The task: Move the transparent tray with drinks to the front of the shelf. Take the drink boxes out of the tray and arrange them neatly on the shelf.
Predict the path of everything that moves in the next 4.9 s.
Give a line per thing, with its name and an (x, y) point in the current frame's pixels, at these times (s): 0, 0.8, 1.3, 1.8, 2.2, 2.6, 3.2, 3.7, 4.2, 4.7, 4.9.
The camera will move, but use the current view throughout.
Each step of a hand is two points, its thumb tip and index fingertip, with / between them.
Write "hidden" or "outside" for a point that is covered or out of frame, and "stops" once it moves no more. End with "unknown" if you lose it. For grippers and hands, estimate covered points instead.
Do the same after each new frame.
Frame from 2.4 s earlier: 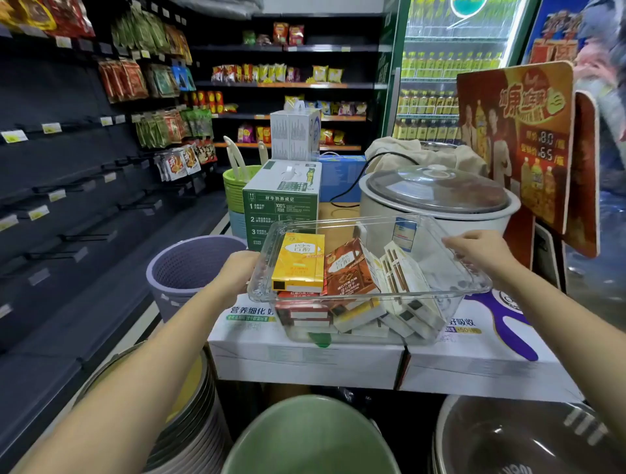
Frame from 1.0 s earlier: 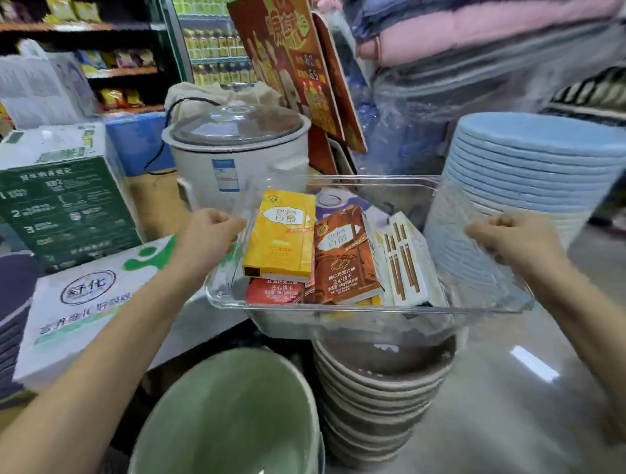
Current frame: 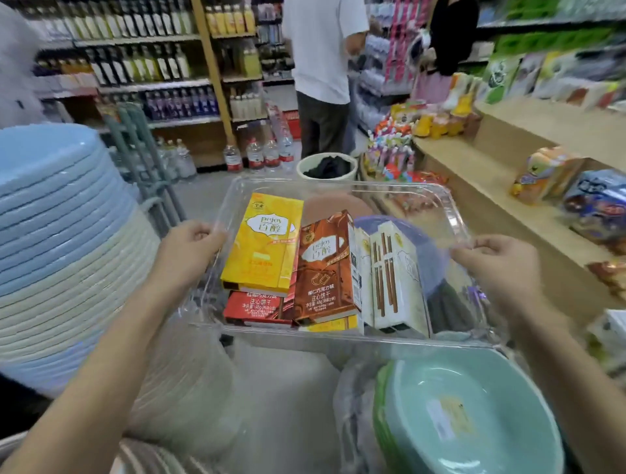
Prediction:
transparent plastic tray: (344, 264) (392, 198) (422, 185) (422, 172) (420, 169) (450, 186) (475, 234) (463, 242) stops
yellow Pejoy box: (264, 242) (352, 157) (386, 144) (395, 128) (397, 124) (427, 139) (460, 183) (454, 195) (455, 185) (455, 185) (454, 191)
white Pejoy box: (401, 274) (405, 191) (432, 175) (423, 162) (418, 159) (452, 176) (486, 226) (479, 236) stops
red Pejoy box: (259, 305) (327, 159) (364, 140) (372, 116) (373, 111) (406, 126) (442, 170) (440, 183) (444, 174) stops
brown Pejoy box: (326, 267) (381, 192) (410, 178) (412, 165) (411, 161) (440, 178) (467, 224) (458, 234) stops
left hand: (229, 229)/(221, 249) (341, 149)/(332, 153) (376, 140)/(373, 145) (391, 129)/(388, 134) (396, 125)/(393, 130) (424, 144)/(417, 145) (452, 188)/(446, 191) (442, 199)/(435, 202) (448, 189)/(452, 191) (446, 208)/(456, 205) (435, 219)/(456, 208)
right hand: (450, 249)/(459, 260) (454, 198)/(456, 203) (474, 180)/(477, 184) (455, 169)/(456, 172) (445, 163)/(448, 169) (482, 182)/(484, 187) (514, 231)/(514, 242) (503, 246)/(508, 251) (474, 229)/(490, 235) (456, 244)/(467, 247) (455, 246)/(469, 248)

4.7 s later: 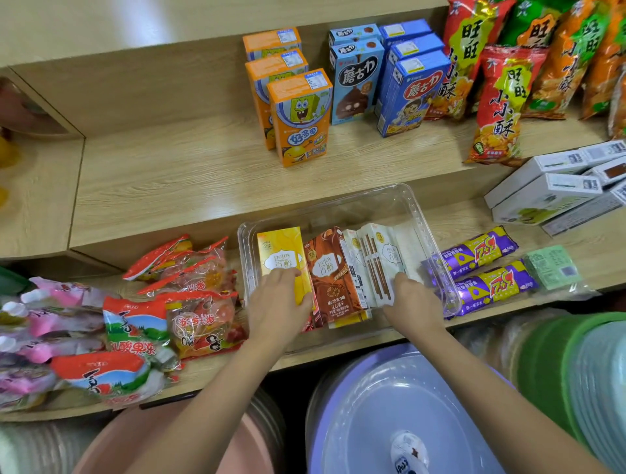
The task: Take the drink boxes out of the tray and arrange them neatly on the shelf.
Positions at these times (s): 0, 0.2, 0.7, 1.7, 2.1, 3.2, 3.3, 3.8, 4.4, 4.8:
yellow Pejoy box: (284, 264) (286, 267) (297, 283) (304, 293) (268, 275) (62, 135) (60, 122) (69, 106) (64, 103) (63, 104)
white Pejoy box: (384, 262) (384, 262) (381, 259) (380, 264) (380, 268) (117, 108) (115, 99) (106, 93) (104, 90) (99, 88)
left hand: (313, 293)/(298, 265) (316, 314)/(296, 264) (322, 321)/(311, 284) (307, 313)/(282, 287) (267, 298)/(249, 266) (73, 165)/(39, 135) (72, 153)/(38, 121) (75, 131)/(43, 102) (71, 126)/(39, 107) (75, 134)/(32, 113)
right hand: (390, 301)/(398, 286) (387, 302)/(396, 282) (374, 299)/(389, 281) (381, 281)/(395, 276) (384, 289)/(391, 281) (147, 141)/(156, 120) (144, 133)/(152, 112) (130, 119)/(141, 103) (130, 116)/(147, 104) (142, 115)/(162, 101)

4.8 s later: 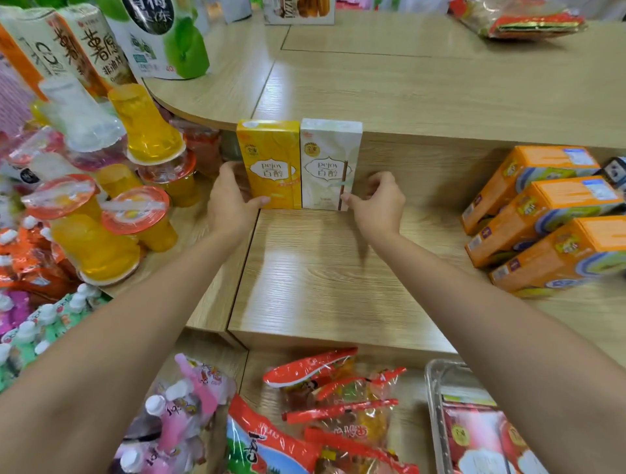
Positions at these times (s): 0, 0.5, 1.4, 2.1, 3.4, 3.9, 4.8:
white Pejoy box: (329, 165) (341, 179) stops
red Pejoy box: (474, 442) (474, 442) (474, 442) outside (376, 198) (390, 191) (384, 176)
brown Pejoy box: (523, 452) (523, 452) outside outside (432, 204) (440, 199) (435, 178)
left hand: (268, 197)/(238, 168) (270, 199)/(251, 195) outside/(478, 400) outside/(521, 432) (371, 172)/(377, 147) (390, 170)/(388, 145) (393, 145)/(386, 119)
right hand: (345, 195)/(368, 184) (394, 227)/(411, 217) outside/(597, 471) outside (455, 223)/(469, 205) (456, 216)/(477, 199) (447, 192)/(471, 174)

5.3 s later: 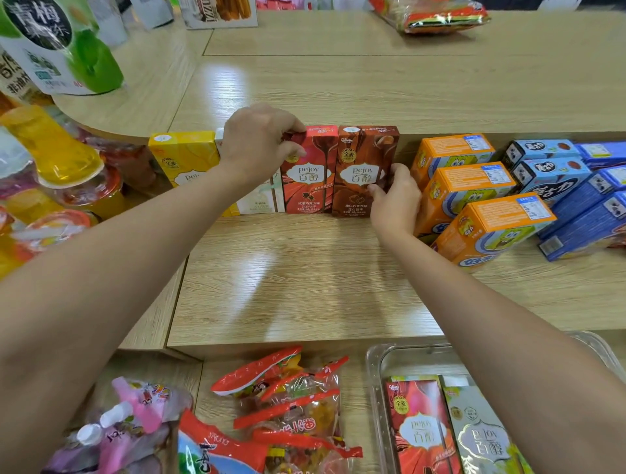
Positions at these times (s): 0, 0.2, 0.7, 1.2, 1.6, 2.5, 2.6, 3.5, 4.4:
red Pejoy box: (308, 171) (303, 172) (304, 173) (305, 174) (305, 174) (312, 134) stops
red Pejoy box: (423, 428) (423, 428) (423, 428) (423, 428) (423, 428) (423, 428) (423, 428) (415, 451) (346, 250)
white and yellow tea Pejoy box: (482, 432) (482, 432) (482, 432) (482, 432) (482, 432) (482, 432) (482, 432) (464, 437) (474, 363)
left hand: (308, 144)/(300, 122) (300, 146)/(294, 122) (302, 147)/(297, 123) (302, 146)/(299, 125) (303, 141)/(300, 121) (424, 390)/(420, 363) (443, 436)/(443, 405) (431, 449)/(414, 392) (349, 235)/(353, 206)
right hand: (375, 184)/(392, 166) (371, 185)/(384, 166) (369, 182)/(390, 159) (372, 175)/(389, 157) (371, 179)/(395, 158) (455, 337)/(458, 322) (482, 380)/(484, 366) (497, 457)/(514, 439) (525, 404)/(545, 380)

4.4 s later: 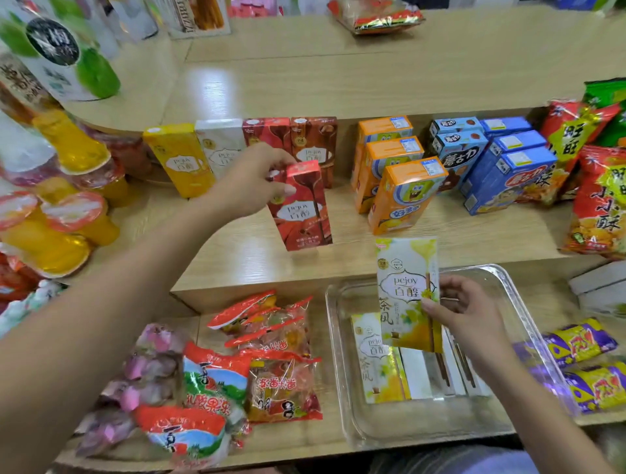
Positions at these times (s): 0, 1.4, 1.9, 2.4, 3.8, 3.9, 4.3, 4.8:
red Pejoy box: (298, 206) (271, 163) stops
white and yellow tea Pejoy box: (408, 293) (356, 263) (345, 260) (300, 224) (192, 171) (193, 171) (191, 174) (187, 173)
left hand: (293, 190)/(296, 171) (267, 144)/(259, 124) (266, 151)/(255, 123) (245, 180)/(241, 173) (179, 182)/(166, 157) (180, 185)/(166, 159) (182, 186)/(160, 163) (204, 221)/(196, 209)
right hand: (420, 301)/(433, 283) (365, 272)/(375, 253) (354, 271)/(365, 250) (306, 232)/(317, 213) (205, 171)/(208, 165) (204, 170)/(207, 166) (207, 181)/(215, 173) (260, 217)/(259, 210)

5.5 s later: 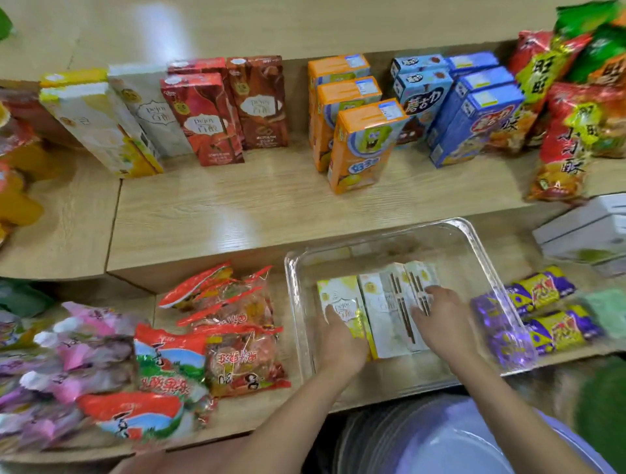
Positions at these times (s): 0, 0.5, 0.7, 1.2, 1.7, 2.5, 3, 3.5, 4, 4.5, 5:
white Pejoy box: (399, 305) (399, 305) (401, 285) (388, 309) (354, 283) (155, 213) (148, 122) (149, 121) (135, 98) (150, 88) (152, 81)
white Pejoy box: (422, 288) (422, 288) (419, 285) (416, 305) (435, 290) (216, 223) (176, 173) (176, 175) (161, 153) (173, 143) (168, 135)
left hand: (356, 340)/(333, 307) (381, 320)/(376, 299) (407, 295)/(401, 293) (400, 301)/(389, 299) (338, 282)/(339, 264) (205, 223)/(190, 195) (165, 185)/(115, 138) (173, 201)/(138, 167) (160, 178)/(121, 147) (161, 174)/(135, 138) (155, 162)/(139, 138)
right hand: (413, 308)/(424, 296) (398, 321)/(430, 297) (399, 318)/(425, 295) (414, 314)/(423, 294) (436, 305)/(434, 286) (212, 238)/(233, 189) (184, 183)/(182, 149) (191, 195)/(197, 168) (181, 173)/(185, 156) (189, 164)/(193, 146) (184, 155)/(199, 143)

